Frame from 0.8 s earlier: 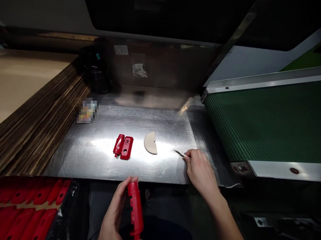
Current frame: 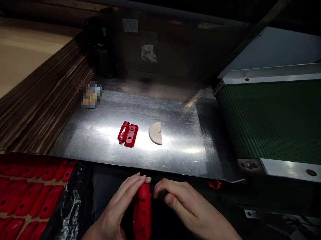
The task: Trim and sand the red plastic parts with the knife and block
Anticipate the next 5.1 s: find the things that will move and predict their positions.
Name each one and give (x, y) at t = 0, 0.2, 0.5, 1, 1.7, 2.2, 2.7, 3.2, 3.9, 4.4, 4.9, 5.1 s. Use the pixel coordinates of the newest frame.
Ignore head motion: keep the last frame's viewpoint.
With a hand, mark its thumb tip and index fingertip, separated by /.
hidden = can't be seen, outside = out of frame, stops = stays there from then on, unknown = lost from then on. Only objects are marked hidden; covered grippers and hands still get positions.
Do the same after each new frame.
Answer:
red plastic molded part: (143, 212) (142, 216) (141, 217) (141, 219) (140, 224) (141, 225) (138, 221) (139, 222) (128, 203) (117, 188) (103, 178) (101, 179)
slim metal utility knife: (163, 180) (152, 194) (150, 196) (149, 199) (147, 206) (151, 197) (156, 187) (158, 195) (186, 141) (198, 152) stops
beige half-round sanding block: (155, 133) (155, 133) (155, 133) (155, 133) (155, 133) (155, 133) (155, 133) (155, 133) (155, 133) (153, 129) (135, 172) (133, 170)
left hand: outside/(142, 180) outside/(142, 183) outside/(140, 184) outside/(140, 187) outside/(142, 192) outside/(143, 193) outside/(141, 190) outside/(144, 188) (101, 212)/(135, 172) (108, 215)/(111, 164) (120, 190)/(88, 165) (117, 192)/(84, 168)
right hand: (160, 192)/(155, 201) (152, 195)/(155, 205) (152, 197)/(154, 207) (151, 199)/(153, 209) (150, 205)/(156, 216) (150, 205)/(157, 217) (156, 188)/(158, 204) (147, 197)/(149, 206) (184, 142)/(182, 137) (150, 135)/(155, 131) (132, 180)/(130, 181) (130, 179)/(128, 182)

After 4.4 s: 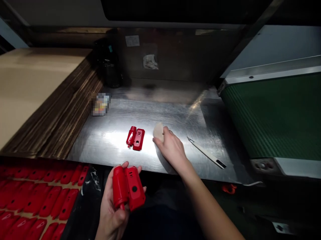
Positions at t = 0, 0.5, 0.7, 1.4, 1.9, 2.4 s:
red plastic molded part: (128, 188) (115, 179) (113, 180) (116, 178) (116, 176) (114, 177)
beige half-round sanding block: (159, 133) (142, 173) (140, 171) (142, 170) (136, 181) (141, 170)
left hand: (121, 211)/(121, 166) (130, 190)/(101, 167) (128, 192)/(98, 170) (130, 194)/(105, 167) (129, 187)/(111, 163) (128, 191)/(104, 165)
right hand: (156, 138)/(160, 134) (141, 181)/(139, 182) (139, 180)/(137, 182) (141, 180)/(140, 184) (135, 187)/(132, 185) (140, 179)/(139, 183)

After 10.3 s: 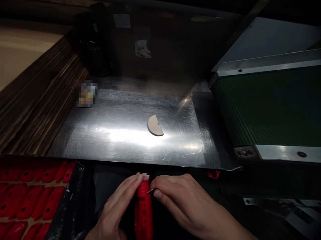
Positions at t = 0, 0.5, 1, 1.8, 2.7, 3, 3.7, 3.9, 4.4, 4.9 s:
red plastic molded part: (144, 210) (142, 210) (142, 216) (145, 211) (137, 195) (129, 195) (99, 169) (97, 172) (97, 171) (92, 174)
slim metal utility knife: (151, 191) (147, 191) (147, 197) hidden (181, 131) (191, 141) stops
beige half-round sanding block: (154, 126) (154, 126) (154, 126) (154, 126) (154, 126) (152, 122) (125, 171) (124, 170) (127, 165) (123, 174)
left hand: outside/(138, 180) outside/(136, 181) outside/(139, 185) (150, 228)/(144, 184) (113, 185)/(143, 173) (99, 198)/(128, 169) (114, 179)/(85, 155) (113, 179)/(84, 157) (116, 180)/(82, 157) (115, 180)/(77, 157)
right hand: (153, 189)/(157, 200) (150, 192)/(153, 203) (149, 198)/(157, 210) (152, 199)/(154, 207) (179, 132)/(178, 127) (150, 125)/(158, 121) (123, 174)/(125, 174) (122, 174)/(125, 175) (123, 174)/(125, 175) (119, 181)/(122, 180)

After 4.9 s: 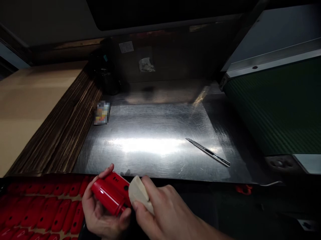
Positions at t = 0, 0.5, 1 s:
red plastic molded part: (111, 193) (114, 193) (103, 175)
beige half-round sanding block: (139, 193) (144, 185) (161, 136)
left hand: (132, 200)/(97, 177) (134, 205)/(100, 178) (83, 172)/(114, 160)
right hand: (137, 200)/(139, 199) (139, 206)/(138, 200) (161, 136)/(167, 129)

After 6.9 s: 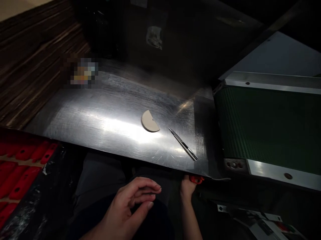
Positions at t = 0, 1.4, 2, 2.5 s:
orange-handled cutters: (196, 179) (181, 176) stops
left hand: (153, 198)/(156, 187) (125, 191)/(120, 167) (125, 192)/(117, 165) (128, 193)/(119, 167)
right hand: (187, 163)/(186, 163) (141, 185)/(141, 188) (140, 185)/(135, 182) (139, 186)/(135, 182)

